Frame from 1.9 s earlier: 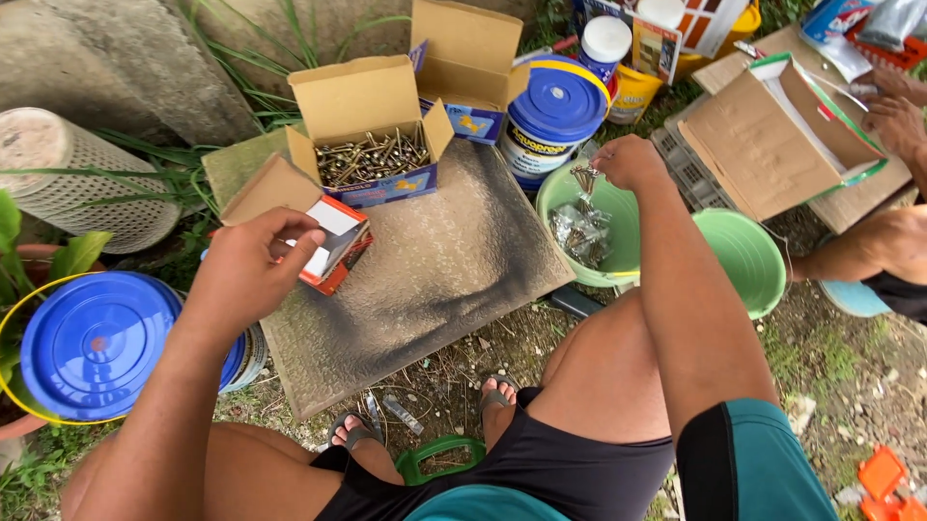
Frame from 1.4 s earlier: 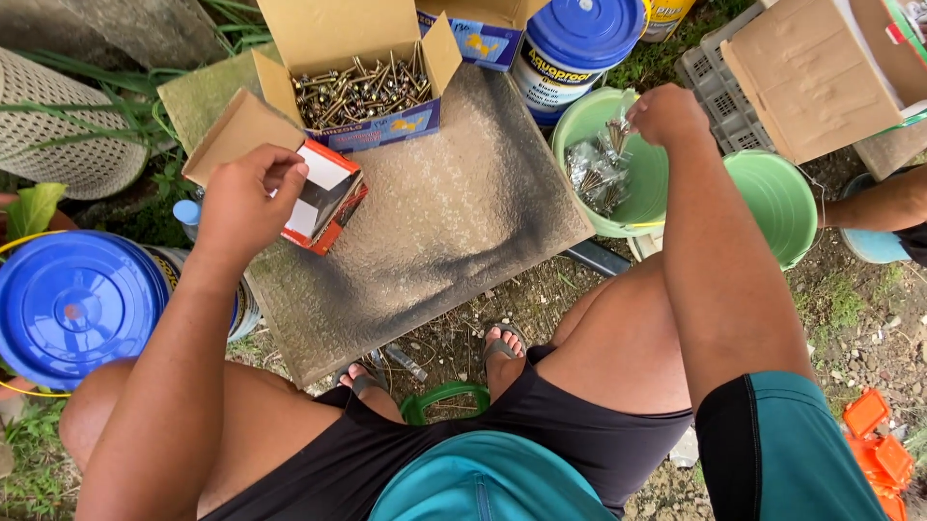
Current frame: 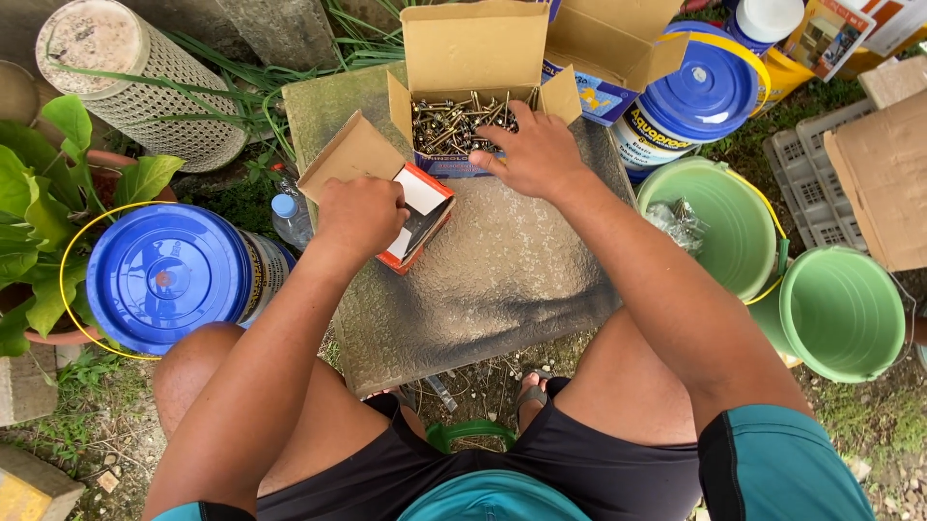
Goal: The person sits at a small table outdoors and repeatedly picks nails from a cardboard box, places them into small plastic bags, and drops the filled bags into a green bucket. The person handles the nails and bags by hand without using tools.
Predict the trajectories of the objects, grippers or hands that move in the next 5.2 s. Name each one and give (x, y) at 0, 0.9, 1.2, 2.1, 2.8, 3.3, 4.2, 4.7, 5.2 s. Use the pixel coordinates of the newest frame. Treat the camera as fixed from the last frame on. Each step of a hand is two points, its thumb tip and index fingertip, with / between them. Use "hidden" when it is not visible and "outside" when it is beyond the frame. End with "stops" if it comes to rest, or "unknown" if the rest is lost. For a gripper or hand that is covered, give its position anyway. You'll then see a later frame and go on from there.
small clear plastic bag: hidden hidden hidden (437, 157) (444, 160) (433, 163) (429, 164) (444, 177) (447, 217)
left hand: (396, 209)/(397, 211) (429, 234)/(427, 235) (421, 192)/(420, 190) (418, 169)/(411, 159) (429, 174)/(420, 154) (418, 162)/(407, 150) (429, 169)/(430, 174) (442, 175)/(441, 177) (452, 202)/(454, 209)
right hand: (469, 155)/(480, 136) (473, 160)/(486, 142) (492, 165)/(496, 138) (514, 159)/(511, 148) (468, 170)/(474, 135) (471, 158)/(478, 127) (488, 140)/(497, 135) (498, 137)/(499, 134) (535, 177)/(525, 165)

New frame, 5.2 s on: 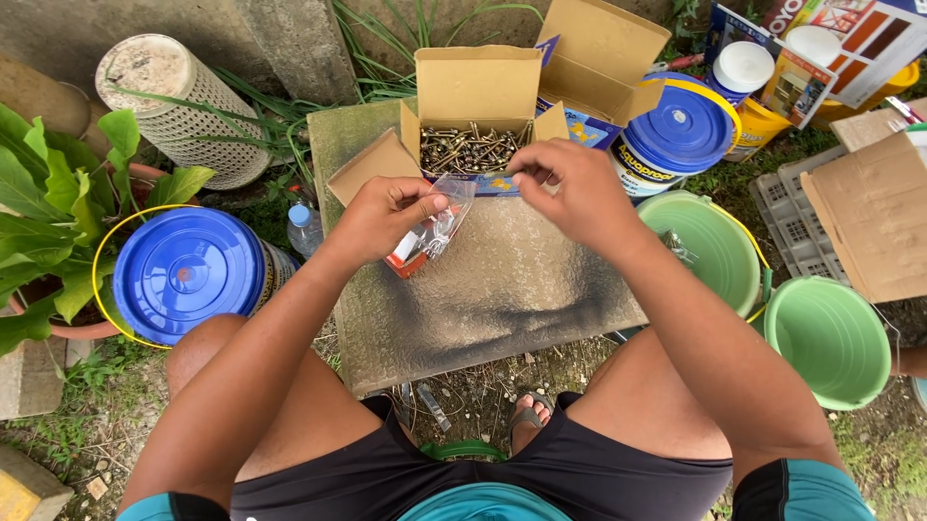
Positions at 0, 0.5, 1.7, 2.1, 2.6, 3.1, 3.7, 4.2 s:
small clear plastic bag: (443, 214) (481, 260) (462, 255) (462, 247) (441, 201) (432, 187) (437, 194) (443, 200)
blue cardboard box of nails: (474, 146) (474, 146) (474, 146) (474, 146) (474, 146) (474, 146) (497, 164) (497, 163)
metal nail: (507, 174) (520, 224) hidden hidden hidden hidden hidden hidden
left hand: (448, 201)/(449, 208) (489, 247)/(487, 248) (469, 232)/(477, 238) (463, 228)/(478, 230) (436, 199)/(443, 196) (419, 183)/(426, 182) (423, 188)/(431, 190) (430, 194)/(439, 194)
right hand: (520, 180)/(511, 169) (536, 223)/(529, 219) (479, 257)/(481, 250) (475, 252)/(471, 252) (490, 185)/(488, 182) (504, 184)/(498, 176) (507, 171)/(503, 170) (495, 176)/(492, 180)

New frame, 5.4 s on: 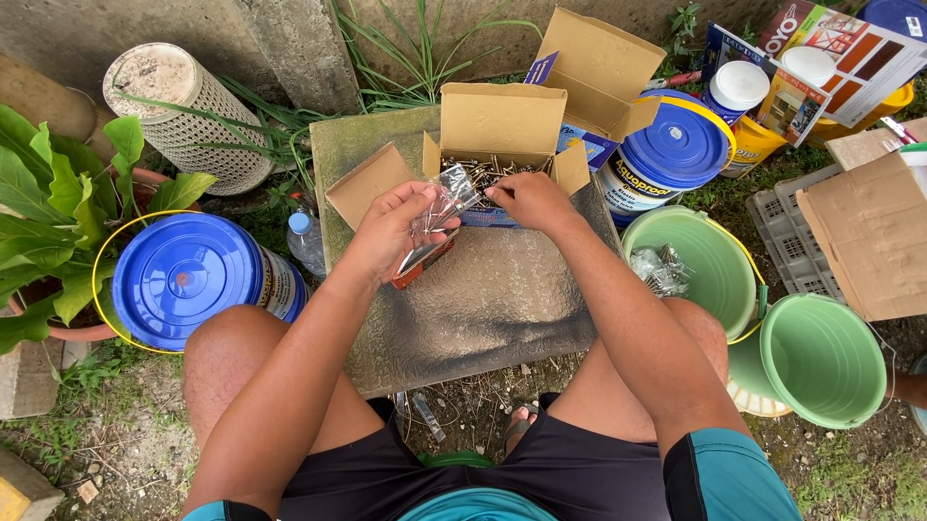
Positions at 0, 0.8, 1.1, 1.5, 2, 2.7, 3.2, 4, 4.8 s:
small clear plastic bag: (449, 195) (451, 195) (453, 195) (462, 220) (464, 225) (464, 228) (451, 206) stops
metal nail: hidden (491, 184) (494, 175) (473, 209) hidden hidden hidden hidden hidden
left hand: (434, 191)/(440, 191) (436, 194)/(444, 195) (434, 194)/(445, 192) (454, 207)/(464, 205) (461, 214)/(468, 211) (457, 211)/(468, 208) (436, 195)/(447, 197) (432, 189)/(447, 197) (429, 186)/(442, 195)
right hand: (489, 192)/(491, 195) (510, 186)/(508, 169) (515, 175)/(513, 158) (485, 211)/(481, 198) (481, 233)/(473, 213) (479, 221)/(473, 214) (491, 191)/(496, 186) (458, 224)/(476, 208) (512, 220)/(511, 207)

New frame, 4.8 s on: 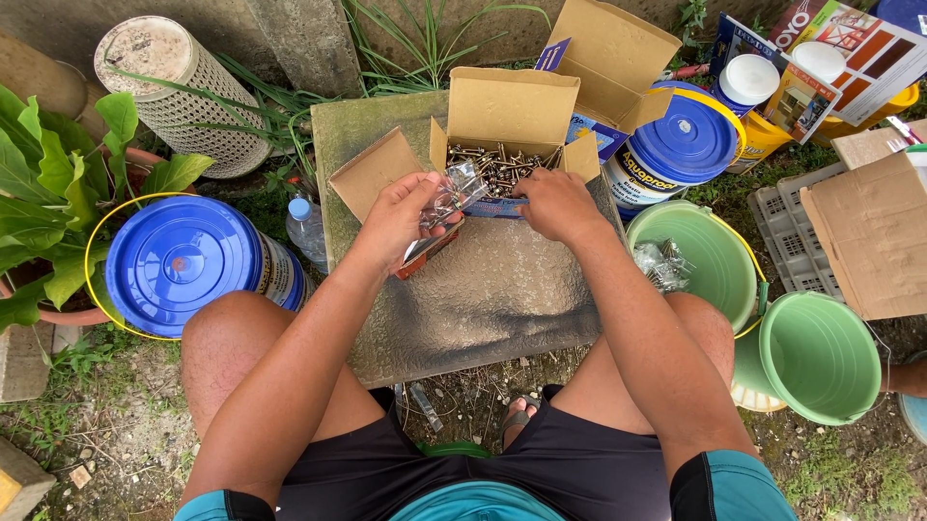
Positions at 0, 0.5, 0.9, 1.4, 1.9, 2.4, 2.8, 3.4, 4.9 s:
small clear plastic bag: (453, 194) (455, 196) (456, 196) (474, 212) (468, 215) (471, 211) (472, 215) (464, 198) (445, 186)
metal nail: hidden (519, 163) (507, 181) hidden hidden hidden hidden hidden hidden
left hand: (437, 174)/(450, 183) (437, 176)/(450, 186) (439, 180)/(450, 186) (457, 203)/(470, 202) (458, 203)/(473, 204) (455, 198)/(471, 196) (459, 203)/(475, 200) (443, 185)/(459, 180) (423, 171)/(433, 174)
right hand: (518, 211)/(517, 198) (531, 160)/(525, 151) (517, 192)/(509, 179) (499, 213)/(504, 196) (490, 211)/(492, 197) (494, 213)/(479, 201) (494, 218)/(488, 208) (516, 174)/(506, 183) (533, 174)/(526, 162)

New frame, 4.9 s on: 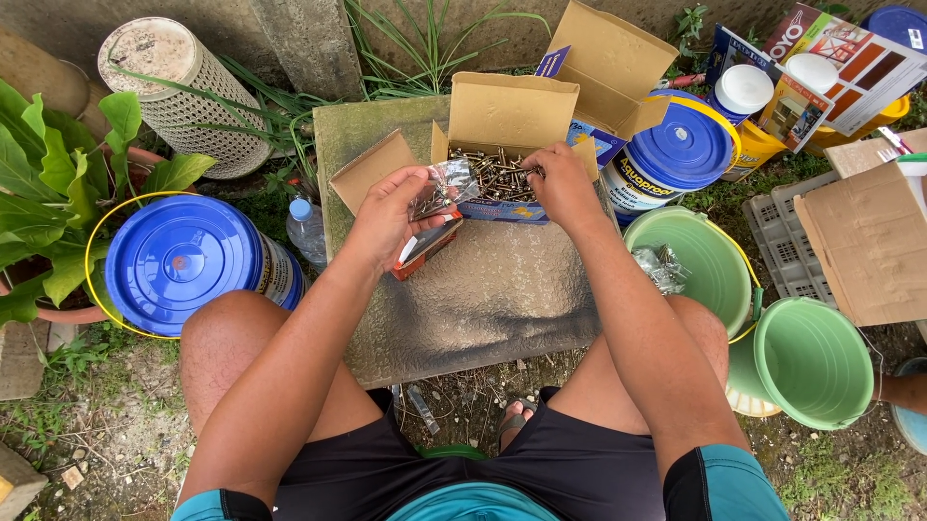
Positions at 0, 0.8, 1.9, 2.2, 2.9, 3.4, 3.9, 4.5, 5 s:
small clear plastic bag: (446, 188) (454, 192) (468, 210) (464, 215) (447, 188) stops
left hand: (425, 173)/(434, 176) (433, 181)/(446, 180) (451, 196)/(469, 195) (453, 197)/(474, 196) (422, 173)/(435, 176) (425, 176)/(439, 177) stops
right hand: (532, 178)/(525, 166) (534, 167)/(532, 153) (487, 216)/(484, 210) (478, 221)/(473, 214) (479, 197)/(479, 186) (486, 210)/(491, 196) (477, 214)/(483, 187) (509, 185)/(505, 168) (504, 183)/(502, 181)

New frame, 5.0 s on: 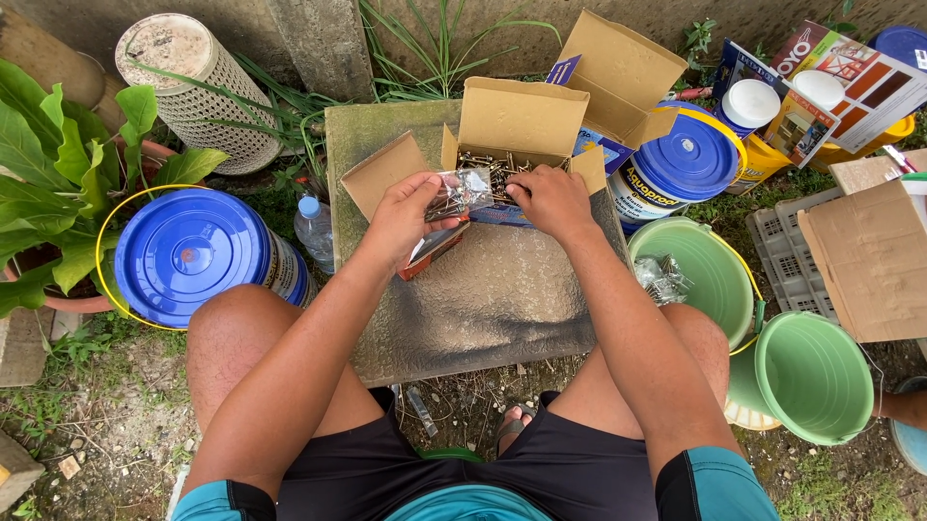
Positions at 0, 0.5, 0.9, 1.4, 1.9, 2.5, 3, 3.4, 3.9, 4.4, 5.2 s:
small clear plastic bag: (461, 192) (459, 193) (459, 193) (478, 205) (478, 206) (471, 208) (475, 213) (478, 212) (484, 215) (486, 207) (485, 203)
metal nail: hidden (524, 177) (514, 163) (503, 201) hidden hidden hidden hidden hidden hidden hidden
left hand: (436, 179)/(454, 180) (437, 178)/(453, 179) (434, 178)/(452, 180) (447, 188)/(466, 188) (452, 192)/(469, 191) (452, 193)/(468, 191) (482, 232)/(483, 191) (478, 230)/(479, 203) (486, 236)/(483, 211) (483, 233)/(484, 212) (493, 233)/(485, 207)
right hand: (512, 187)/(510, 186) (516, 195)/(525, 172) (522, 173)/(521, 154) (520, 188)/(519, 188) (506, 203)/(507, 192) (491, 216)/(488, 201) (497, 214)/(498, 208) (498, 206)/(492, 203) (496, 223)/(494, 214) (498, 211)/(506, 180) (506, 202)/(506, 195)

